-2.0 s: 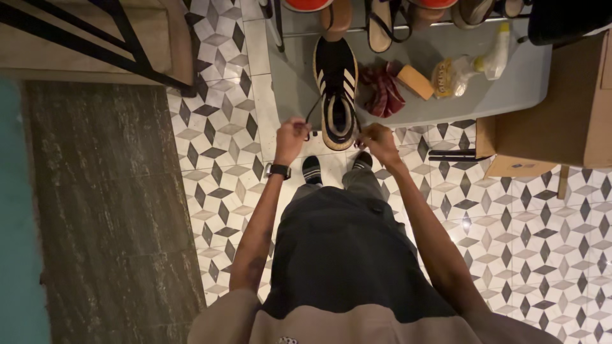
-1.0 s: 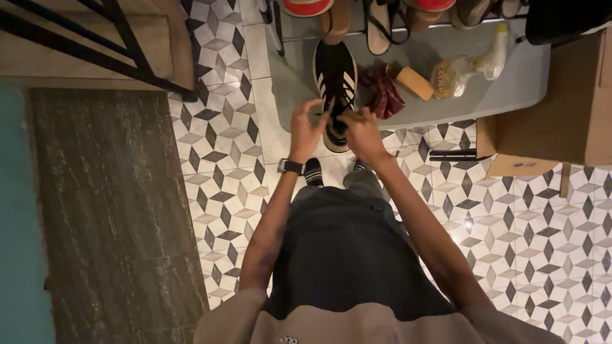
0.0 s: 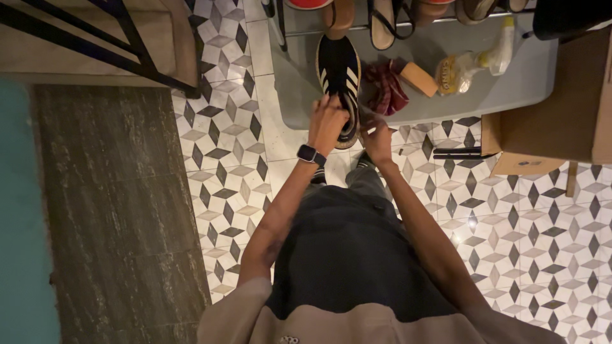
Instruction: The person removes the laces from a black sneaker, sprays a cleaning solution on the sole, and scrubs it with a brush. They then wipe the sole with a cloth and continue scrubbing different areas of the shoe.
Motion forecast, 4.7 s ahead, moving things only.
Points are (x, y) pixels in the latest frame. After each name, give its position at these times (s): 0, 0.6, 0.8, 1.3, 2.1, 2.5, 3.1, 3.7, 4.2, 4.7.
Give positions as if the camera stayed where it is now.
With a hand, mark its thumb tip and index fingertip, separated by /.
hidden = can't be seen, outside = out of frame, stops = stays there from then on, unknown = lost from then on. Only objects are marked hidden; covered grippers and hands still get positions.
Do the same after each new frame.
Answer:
left hand: (345, 119)/(345, 119) (335, 109)/(331, 95) (336, 107)/(334, 94) (341, 121)/(344, 111) (336, 107)/(338, 81) (341, 112)/(346, 103) (345, 119)/(341, 119) (343, 120)/(339, 110) (340, 120)/(345, 108) (349, 113)/(334, 104)
right hand: (362, 127)/(370, 116) (357, 107)/(358, 107) (345, 115)/(347, 110) (360, 119)/(356, 108) (347, 122)/(345, 116) (352, 125)/(347, 120) (358, 126)/(351, 113) (360, 131)/(346, 118) (360, 134)/(355, 122) (378, 119)/(384, 102)

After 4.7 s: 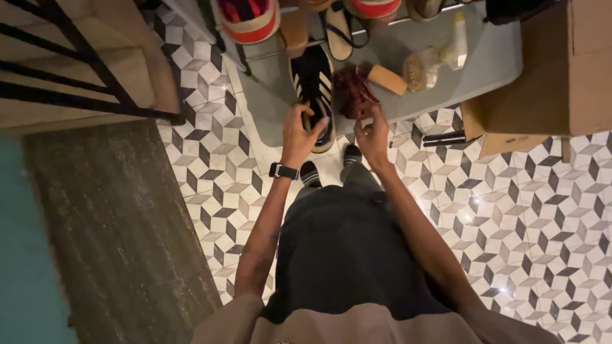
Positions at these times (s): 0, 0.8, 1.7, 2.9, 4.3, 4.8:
black sneaker with white stripes: (313, 96) (319, 80) (319, 81) (318, 82) (335, 86) (330, 88)
clear spray bottle with yellow nozzle: (435, 59) (435, 59) (426, 60) (396, 119) (382, 111) (376, 126)
left hand: (325, 120)/(309, 114) (339, 112)/(324, 101) (354, 104)/(335, 89) (334, 112)/(318, 107) (330, 121)/(320, 119) (324, 120)/(310, 116)
right hand: (355, 122)/(359, 106) (362, 110)/(370, 96) (408, 65)/(422, 44) (373, 112)/(373, 101) (374, 88)/(371, 81) (362, 112)/(363, 104)

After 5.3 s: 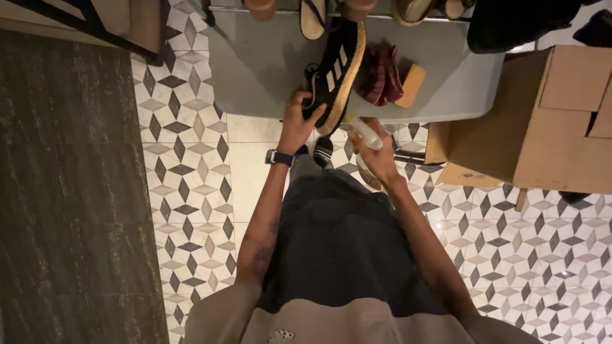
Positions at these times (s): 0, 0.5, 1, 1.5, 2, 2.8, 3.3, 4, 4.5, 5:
clear spray bottle with yellow nozzle: (368, 150) (356, 164) (357, 155) (358, 133) (361, 118) (368, 112) (356, 131) (352, 136) (368, 116) (458, 101)
left hand: (324, 106)/(311, 96) (320, 106)/(307, 96) (319, 105)/(307, 94) (316, 105)/(311, 81) (333, 131)/(316, 86) (315, 132)/(311, 92) (314, 129)/(311, 88) (315, 129)/(311, 88) (318, 126)/(310, 88) (323, 118)/(318, 83)
right hand: (352, 135)/(355, 128) (340, 148)/(343, 143) (348, 129)/(350, 126) (349, 106)/(355, 97) (353, 87)/(369, 70) (364, 82)/(370, 74) (345, 106)/(351, 98) (343, 115)/(351, 106) (366, 86)/(367, 82) (475, 78)/(477, 81)

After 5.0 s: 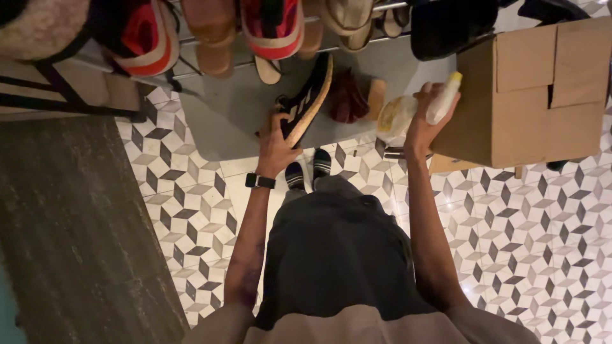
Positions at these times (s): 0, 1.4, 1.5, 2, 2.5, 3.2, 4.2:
clear spray bottle with yellow nozzle: (417, 112) (437, 93) stops
wooden scrub brush: (376, 99) (382, 90) (381, 90) (378, 117) (321, 110) (295, 143) (323, 118)
right hand: (428, 88)/(431, 89) (375, 111)/(375, 78) (376, 112)/(373, 81) (365, 134)/(387, 96) (312, 125)/(333, 91) (286, 160)/(297, 127) (307, 131)/(338, 95)

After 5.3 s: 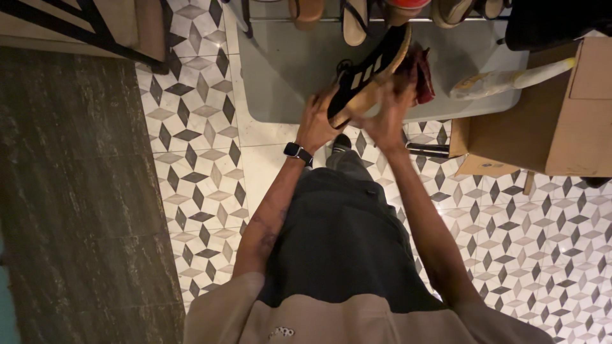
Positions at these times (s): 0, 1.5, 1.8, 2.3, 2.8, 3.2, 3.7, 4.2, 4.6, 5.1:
wooden scrub brush: (364, 99) (349, 109) (370, 99) (341, 124) (343, 122) (381, 82) (344, 116) (358, 93) (371, 87) (345, 113)
left hand: (346, 122)/(337, 85) (344, 124)/(336, 89) (345, 125)/(336, 86) (334, 115)/(334, 86) (337, 113)/(339, 88) (348, 125)/(336, 84) (341, 119)/(335, 88) stops
right hand: (345, 110)/(377, 77) (333, 129)/(352, 91) (351, 117)/(379, 73) (333, 151)/(340, 111) (334, 146)/(343, 104) (361, 102)/(389, 69) (339, 143)/(342, 104) (345, 116)/(367, 79) (352, 109)/(373, 73) (335, 133)/(349, 96)

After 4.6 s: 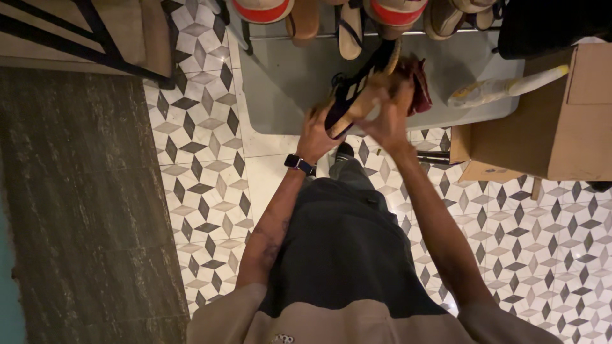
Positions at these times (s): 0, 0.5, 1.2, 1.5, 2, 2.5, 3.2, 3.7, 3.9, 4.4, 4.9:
wooden scrub brush: (366, 99) (342, 125) (346, 124) (354, 111) (372, 98) (352, 124) (349, 125) (343, 130) (343, 130) (344, 127) (367, 98)
right hand: (348, 120)/(368, 85) (332, 145)/(344, 108) (334, 142)/(344, 107) (341, 126)/(367, 89) (353, 115)/(379, 80) (343, 146)/(351, 111) (338, 147)/(349, 108) (335, 155)/(339, 117) (333, 153)/(341, 117) (333, 149)/(344, 110) (354, 113)/(379, 79)

